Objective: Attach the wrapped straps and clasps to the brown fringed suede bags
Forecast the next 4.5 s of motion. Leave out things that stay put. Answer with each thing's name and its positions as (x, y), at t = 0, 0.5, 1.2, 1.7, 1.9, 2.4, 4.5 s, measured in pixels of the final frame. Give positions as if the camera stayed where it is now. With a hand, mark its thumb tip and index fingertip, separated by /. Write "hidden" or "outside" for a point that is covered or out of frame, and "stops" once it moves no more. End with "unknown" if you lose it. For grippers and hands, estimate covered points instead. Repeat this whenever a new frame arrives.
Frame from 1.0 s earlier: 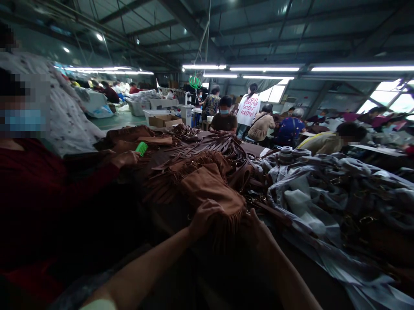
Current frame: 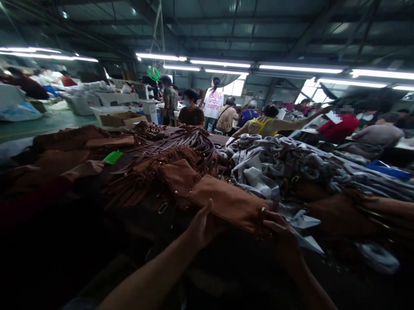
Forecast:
brown fringed suede bag: (230, 203) (241, 218) (245, 221) (242, 221) (241, 217) (239, 213) (237, 208)
left hand: (214, 200)/(225, 203) (263, 244)/(273, 254) (212, 219)/(208, 225) (210, 218)/(205, 224) (203, 217)/(200, 221) (256, 251)/(259, 238) (268, 234)/(268, 230)
right hand: (261, 228)/(258, 223) (287, 276)/(271, 267) (279, 243)/(276, 247) (256, 254)/(255, 241) (258, 238)/(257, 238) (263, 230)/(259, 227) (268, 220)/(261, 218)

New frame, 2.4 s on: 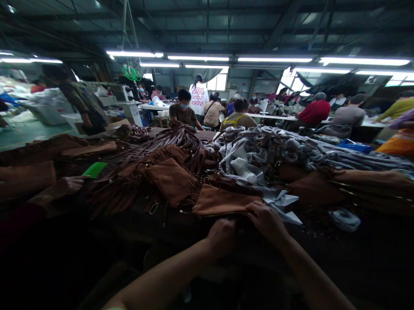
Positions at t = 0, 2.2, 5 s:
left hand: (244, 232)/(246, 221) (254, 216)/(254, 212) unknown
right hand: (248, 212)/(245, 210) (254, 204)/(248, 203) (333, 255)/(330, 258)

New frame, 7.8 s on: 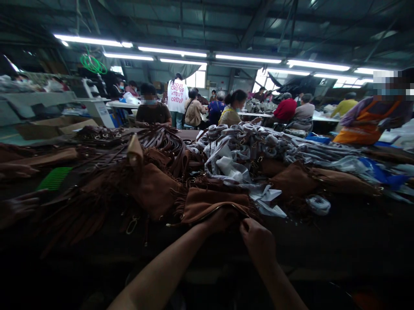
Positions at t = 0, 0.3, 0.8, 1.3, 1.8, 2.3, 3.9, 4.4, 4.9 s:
coiled white-wrapped strap: (318, 204) (318, 204) (318, 204) (318, 204) (318, 204) (318, 204) (328, 208) (265, 174) (196, 196)
left hand: (238, 218)/(244, 215) (237, 219)/(244, 215) (238, 217)/(239, 214) (235, 213)/(238, 212) (235, 211)/(238, 212) (231, 213)/(237, 210) (338, 214)/(328, 206) (261, 175)/(259, 172) (211, 184)/(212, 183)
right hand: (244, 222)/(242, 226) (244, 221)/(243, 225) (243, 219)/(240, 216) (242, 226)/(237, 222) (242, 245)/(231, 236) (238, 215)/(235, 211) unknown

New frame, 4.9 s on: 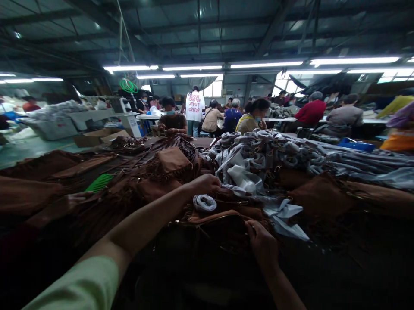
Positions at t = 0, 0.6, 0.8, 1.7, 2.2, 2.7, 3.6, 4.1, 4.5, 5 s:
brown fringed suede bag: (223, 217) (233, 216) (236, 218) (234, 220) (235, 221) (233, 225) stops
left hand: (219, 194)/(220, 193) (241, 214)/(241, 215) (239, 218)/(241, 217) (238, 218)/(240, 220) (243, 212)/(243, 213) (247, 219)/(245, 218) (243, 220)/(243, 219) stops
right hand: (247, 225)/(246, 223) (248, 224)/(246, 222) (248, 224)/(246, 222) (243, 220)/(242, 222) (250, 219)/(245, 226) (247, 219)/(250, 210) (247, 217)/(248, 215) (244, 220)/(245, 218) stops

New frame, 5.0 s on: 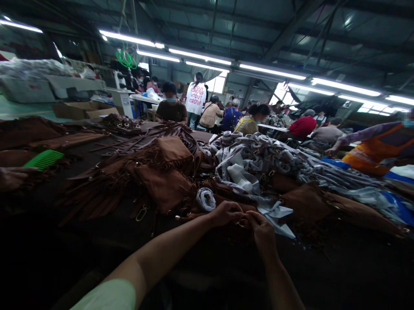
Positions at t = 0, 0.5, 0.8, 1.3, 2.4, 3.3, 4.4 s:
brown fringed suede bag: (232, 219) (232, 219) (232, 219) (232, 221) (223, 221) (222, 207) (225, 215)
coiled white-wrapped strap: (206, 199) (206, 199) (206, 199) (206, 199) (207, 201) (240, 233) hidden
left hand: (245, 215)/(244, 216) (245, 216)/(244, 216) (245, 216)/(243, 217) (245, 220)/(242, 219) (202, 210)/(208, 205) (237, 240)/(238, 236) (182, 216)/(189, 207)
right hand: (246, 214)/(245, 213) (246, 214)/(245, 213) (245, 215)/(244, 214) (243, 216)/(241, 215) (241, 221)/(237, 216) (242, 204)/(236, 197) (188, 223)/(193, 227)

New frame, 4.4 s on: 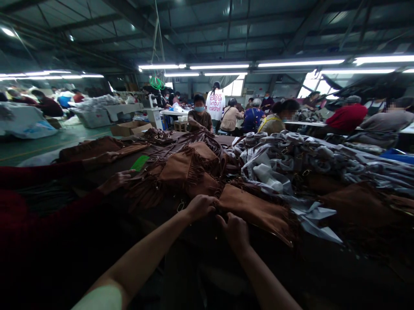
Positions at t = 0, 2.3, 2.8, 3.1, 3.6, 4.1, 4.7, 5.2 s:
brown fringed suede bag: (176, 167) (176, 167) (181, 166) (234, 193) (260, 206) (263, 208) (254, 211) (256, 213)
left hand: (214, 210)/(220, 202) (188, 186)/(185, 179) (193, 165)/(190, 166) (253, 179)/(250, 186) (251, 236)/(248, 210) (240, 222)/(242, 216) (264, 221)/(270, 230) (243, 219)/(241, 222)

